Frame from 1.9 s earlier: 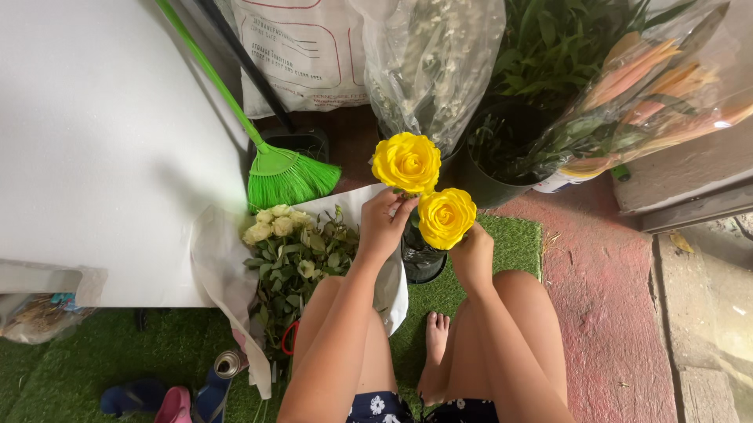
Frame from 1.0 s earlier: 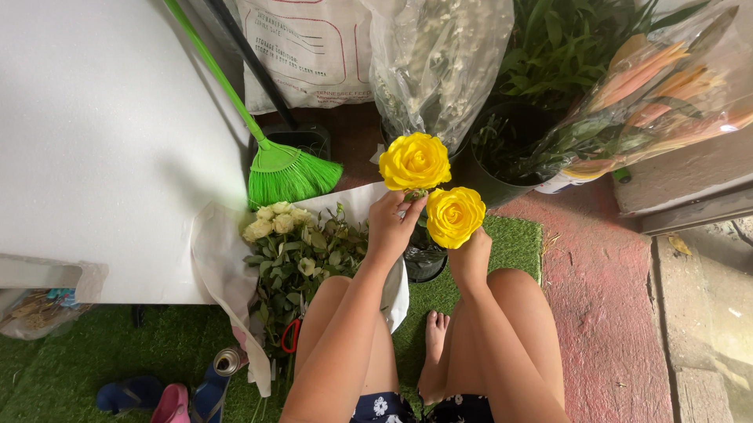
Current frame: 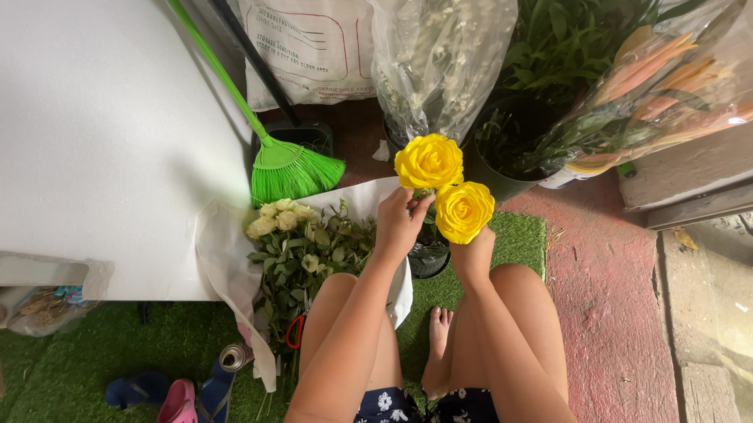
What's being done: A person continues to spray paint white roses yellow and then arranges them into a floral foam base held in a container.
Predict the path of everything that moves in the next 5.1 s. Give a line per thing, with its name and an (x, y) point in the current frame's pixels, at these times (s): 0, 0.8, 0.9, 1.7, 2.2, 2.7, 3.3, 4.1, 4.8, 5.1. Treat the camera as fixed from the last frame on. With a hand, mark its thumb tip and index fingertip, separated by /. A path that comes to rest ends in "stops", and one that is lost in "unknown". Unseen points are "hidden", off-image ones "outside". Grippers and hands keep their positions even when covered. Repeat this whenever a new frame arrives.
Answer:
red-handled scissors: (295, 328) (295, 328) (295, 328) (295, 328) (295, 328) (290, 326) (312, 281) (291, 300) (219, 325) (212, 319)
left hand: (431, 196)/(422, 200) (430, 203)/(424, 191) (431, 203)/(424, 190) (380, 211)/(368, 179) (303, 320)/(301, 322) (307, 337)/(304, 334) (344, 293)/(335, 287) (324, 302)/(315, 303) (276, 293)/(258, 302) (283, 276)/(262, 274)
right hand: (454, 222)/(467, 209) (451, 220)/(470, 205) (450, 220)/(470, 206) (450, 237)/(475, 222) (352, 259)/(342, 245) (309, 238)/(315, 230) (331, 209)/(329, 205) (334, 231)/(336, 226) (293, 279)/(294, 269) (244, 273)/(260, 271)

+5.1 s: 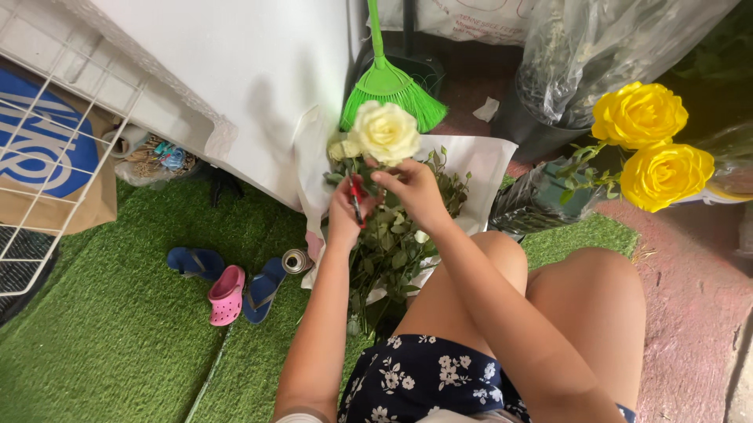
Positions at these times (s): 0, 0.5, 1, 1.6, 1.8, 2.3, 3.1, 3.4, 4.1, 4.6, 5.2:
white rose turning yellow: (385, 132) (405, 141) (408, 137) (397, 126) (383, 130) (384, 149) (343, 147) (379, 161) (383, 141) (376, 94) (402, 70)
red-handled scissors: (356, 197) (356, 165) (370, 159) (358, 147) (343, 145) (346, 160) (323, 162) (346, 168) (346, 159) (340, 129) (369, 236)
left hand: (388, 192)/(365, 184) (398, 163)/(373, 166) (402, 158)/(384, 160) (393, 145)/(377, 145) (383, 146)/(375, 142) (385, 167)/(378, 143) (349, 167)/(352, 161) (380, 182)/(379, 164) (386, 160)/(376, 140) (381, 120)/(363, 123) (384, 244)/(369, 237)
right hand: (363, 173)/(375, 177) (395, 181)/(401, 187) (405, 164)/(422, 157) (424, 154)/(424, 158) (433, 159)/(440, 157) (383, 179)/(396, 164) (402, 168)/(408, 158) (406, 161)/(402, 155) (440, 146)/(437, 152) (389, 181)/(390, 176) (398, 171)/(398, 168)

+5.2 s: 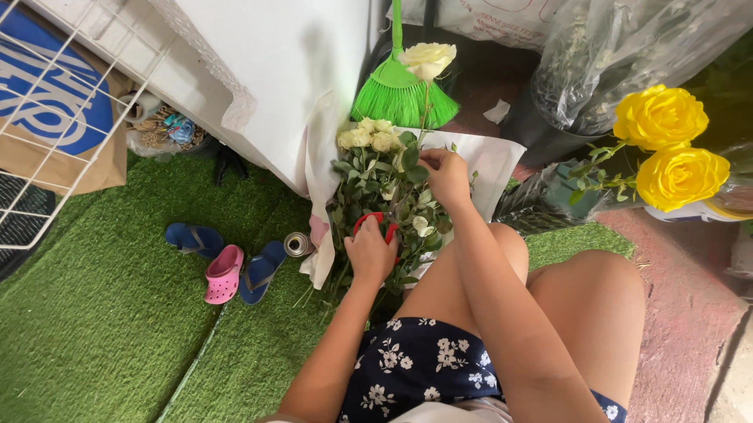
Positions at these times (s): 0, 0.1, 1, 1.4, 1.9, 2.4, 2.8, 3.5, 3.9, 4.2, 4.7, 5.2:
white rose turning yellow: (428, 60) (429, 62) (432, 64) (431, 68) (404, 81) (426, 74) (429, 67) (407, 102) (396, 132) (394, 152) (404, 153) (402, 156)
red-handled scissors: (382, 222) (383, 218) (388, 225) (394, 223) (406, 229) (372, 219) (381, 219) (384, 263) stops
spray paint can: (298, 244) (298, 244) (298, 244) (298, 244) (298, 244) (298, 244) (298, 244) (298, 244) (289, 246) (270, 244) (358, 235) (376, 218)
left hand: (393, 233)/(378, 225) (397, 232)/(380, 222) (398, 237)/(378, 223) (400, 232)/(387, 229) (398, 237)/(389, 239) (393, 206)/(392, 208) (403, 212)/(393, 209) (309, 268)/(273, 256) (307, 248)/(276, 243) (298, 253)/(230, 235) (393, 225)/(364, 184) (396, 215)/(386, 177)
right hand: (415, 161)/(414, 158) (416, 164)/(415, 160) (422, 163)/(424, 161) (417, 167)/(418, 165) (416, 172)/(416, 169) (416, 175)/(415, 168) (420, 171)/(416, 165) (396, 176)/(400, 172) (392, 183)/(399, 184) (389, 186)/(398, 191) (405, 180)/(415, 188) (403, 180)/(411, 187)

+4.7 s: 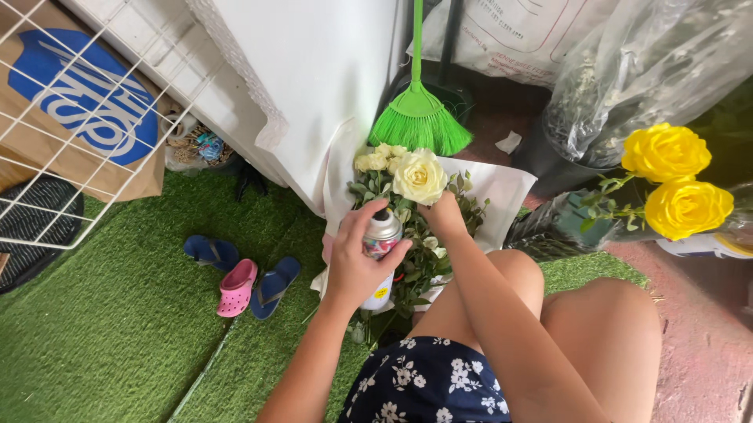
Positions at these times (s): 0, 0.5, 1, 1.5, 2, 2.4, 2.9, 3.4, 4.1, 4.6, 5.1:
spray paint can: (379, 247) (395, 232) (392, 231) (383, 225) (394, 214) (405, 212) (400, 206) (407, 206) (412, 227) (402, 217) (410, 229)
left hand: (409, 241)/(384, 201) (412, 232)/(405, 196) (408, 229)/(400, 195) (401, 221)/(392, 187) (411, 213)/(403, 174) (419, 213)/(414, 175) (416, 206)/(410, 168) (423, 208)/(418, 169) (426, 230)/(424, 196) (419, 216)/(414, 182) (426, 229)/(422, 198)

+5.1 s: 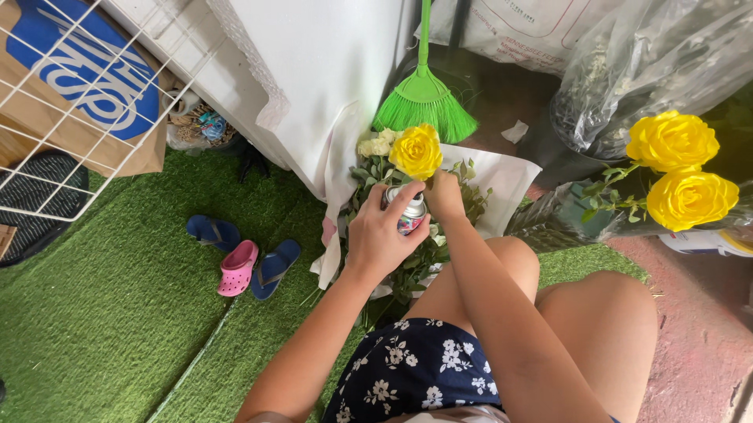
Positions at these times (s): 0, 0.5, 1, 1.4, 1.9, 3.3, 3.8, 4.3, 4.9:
white rose turning yellow: (415, 152) (427, 152) (434, 149) (430, 152) (423, 150) (624, 95) outside (727, 158) (712, 165)
spray paint can: (407, 214) (405, 212) (399, 208) (391, 200) (414, 190) (314, 236) stops
left hand: (424, 215)/(421, 184) (422, 212)/(415, 184) (415, 206)/(406, 176) (408, 198)/(396, 168) (430, 190)/(426, 155) (318, 229)/(269, 220) (553, 240)/(557, 174) (587, 240)/(577, 161) (582, 237)/(572, 168)
right hand: (421, 186)/(429, 188) (421, 182)/(432, 192) (424, 185)/(429, 181) (426, 180)/(430, 186) (428, 180)/(432, 184) (502, 180)/(520, 194) outside (626, 204)/(636, 198) (623, 209)/(635, 196)

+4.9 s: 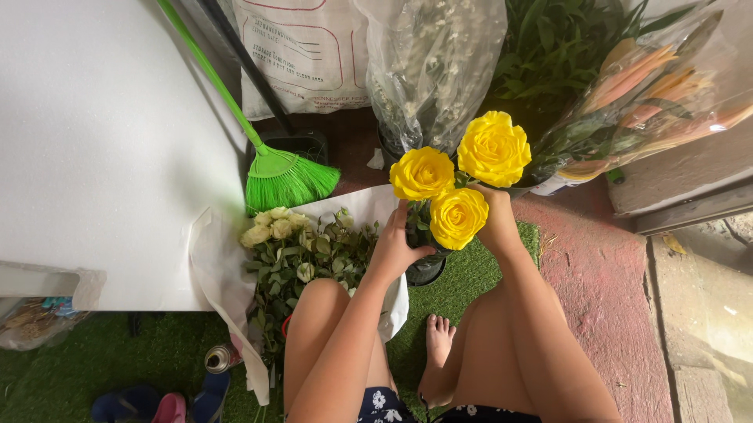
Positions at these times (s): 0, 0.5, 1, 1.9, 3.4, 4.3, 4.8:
white rose turning yellow: (493, 148) (482, 159) (486, 165) (476, 163) hidden hidden hidden
red-handled scissors: (286, 325) (286, 325) (286, 325) (286, 325) (286, 325) (323, 285) (286, 287)
left hand: (436, 249)/(401, 194) (434, 248)/(402, 193) (435, 247)/(402, 195) (436, 252)/(409, 200) (314, 330)/(302, 327) (352, 290)/(343, 288) (319, 289)/(309, 290)
right hand: (455, 209)/(457, 195) (457, 209)/(458, 191) (462, 207)/(464, 187) (466, 207)/(468, 182) (324, 252)/(322, 245) (346, 217)/(339, 207) (335, 216)/(325, 209)

